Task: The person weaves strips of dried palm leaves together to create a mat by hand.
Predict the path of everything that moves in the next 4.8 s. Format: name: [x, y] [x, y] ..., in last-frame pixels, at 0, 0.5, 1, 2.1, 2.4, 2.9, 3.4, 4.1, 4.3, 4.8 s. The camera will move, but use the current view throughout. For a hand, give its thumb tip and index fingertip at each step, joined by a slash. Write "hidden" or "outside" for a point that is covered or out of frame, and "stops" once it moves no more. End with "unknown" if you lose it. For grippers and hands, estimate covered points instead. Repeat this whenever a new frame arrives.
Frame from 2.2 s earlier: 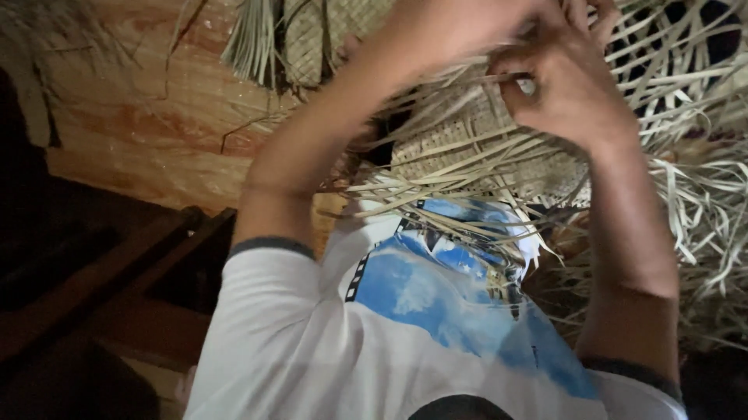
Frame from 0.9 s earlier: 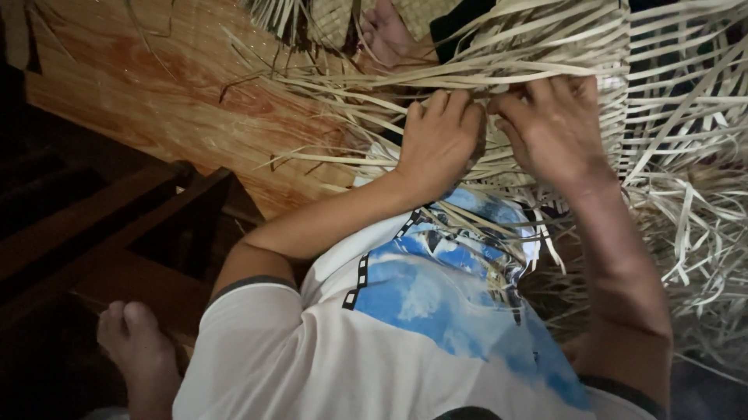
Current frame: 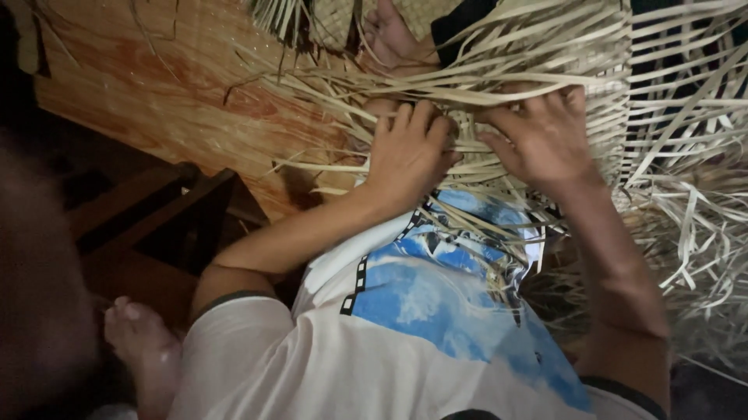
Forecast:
partly woven palm-leaf mat: [543, 117] [544, 117] [543, 113] [543, 115] [549, 114] [553, 116] [555, 116] stops
left hand: [456, 155]/[444, 127] [456, 153]/[440, 130] [441, 164]/[434, 138] [453, 156]/[454, 123] [485, 146]/[489, 117] [469, 146]/[485, 113] [461, 154]/[487, 110] [482, 154]/[506, 101] [480, 155]/[508, 104] [504, 141]/[509, 123]
right hand: [478, 139]/[478, 113] [491, 131]/[493, 124] [481, 138]/[487, 94] [484, 132]/[512, 87] [506, 126]/[529, 76] [504, 129]/[519, 103] [515, 127]/[522, 98] [517, 126]/[530, 94] [529, 109]/[553, 77] [564, 110]/[565, 85]

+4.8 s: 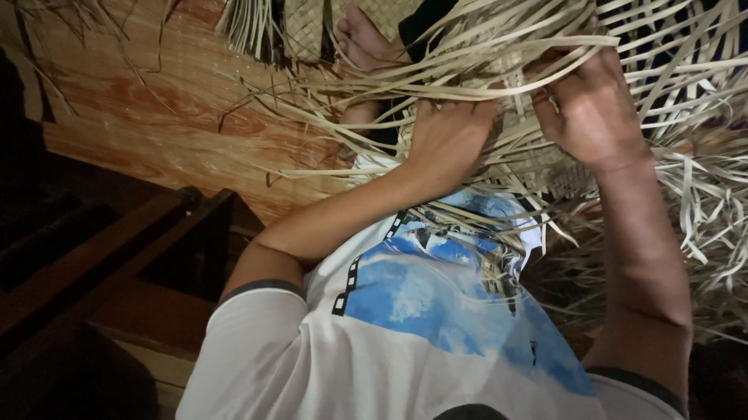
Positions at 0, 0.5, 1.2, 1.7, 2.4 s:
left hand: [482, 132]/[484, 114] [494, 119]/[502, 94] [491, 130]/[485, 129] [491, 126]/[506, 74] [485, 131]/[492, 84]
right hand: [539, 94]/[536, 69] [564, 60]/[562, 68] [567, 74]/[551, 64] [544, 92]/[517, 63] [528, 91]/[517, 60]

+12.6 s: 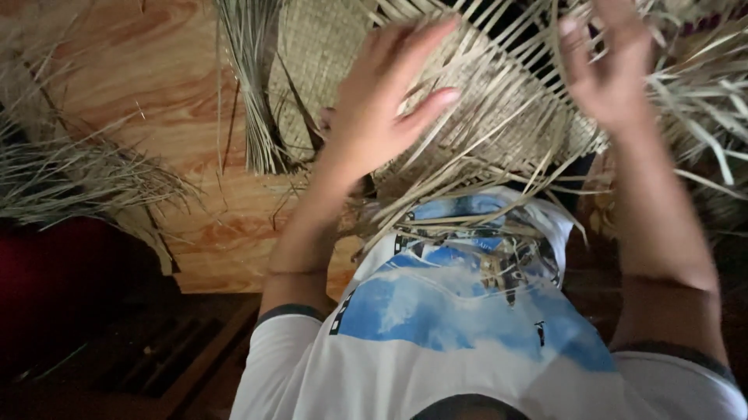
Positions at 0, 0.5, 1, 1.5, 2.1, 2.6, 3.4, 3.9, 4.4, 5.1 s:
partly woven palm-leaf mat: [491, 111] [472, 123] [524, 321] [444, 127] [440, 69] [436, 69] [456, 70] [444, 43] stops
left hand: [457, 97]/[458, 46] [438, 201]/[432, 191] [550, 361]/[572, 322] [293, 273]/[300, 262] [530, 57]/[537, 57] [525, 66]/[524, 77] [555, 43]/[548, 62] outside/[543, 22] [554, 4]/[546, 19] [554, 7]/[552, 17]

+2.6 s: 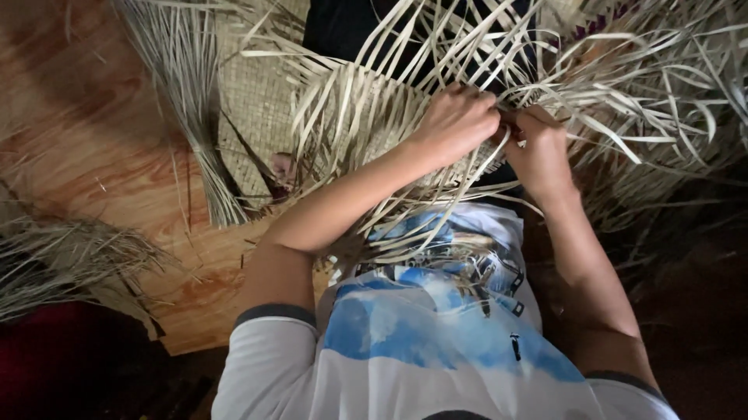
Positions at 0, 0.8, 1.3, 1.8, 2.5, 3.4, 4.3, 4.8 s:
partly woven palm-leaf mat: [403, 131] [421, 125] [406, 108] [403, 105] [407, 105] [404, 98] [418, 81] [433, 69]
left hand: [479, 118]/[481, 127] [500, 97]/[498, 114] [483, 58]/[487, 79] [492, 63]/[488, 76] [493, 65]/[493, 74] [496, 73]/[502, 81] [499, 55]/[543, 31] [524, 39]/[547, 39]
right hand: [499, 125]/[502, 120] [600, 111]/[575, 114] [507, 100]/[519, 92] [503, 77]/[514, 76] [503, 84]/[511, 83] [510, 74]/[517, 86] [602, 16]/[607, 13] unknown

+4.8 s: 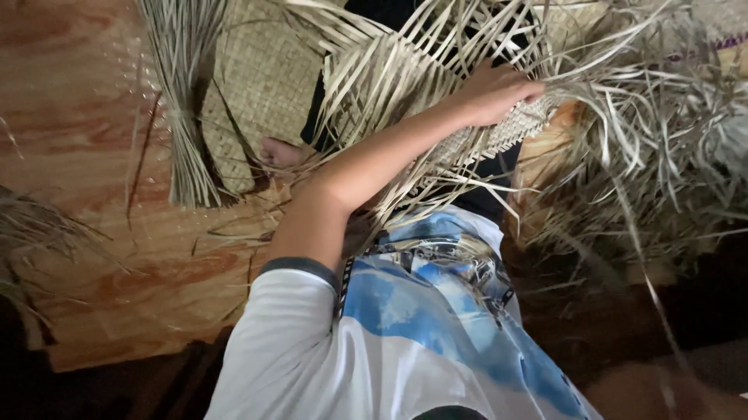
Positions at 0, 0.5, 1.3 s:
partly woven palm-leaf mat: [423, 105] [431, 119] [424, 124]
left hand: [504, 98]/[522, 103] [497, 189]/[492, 178] [473, 120]/[487, 107]

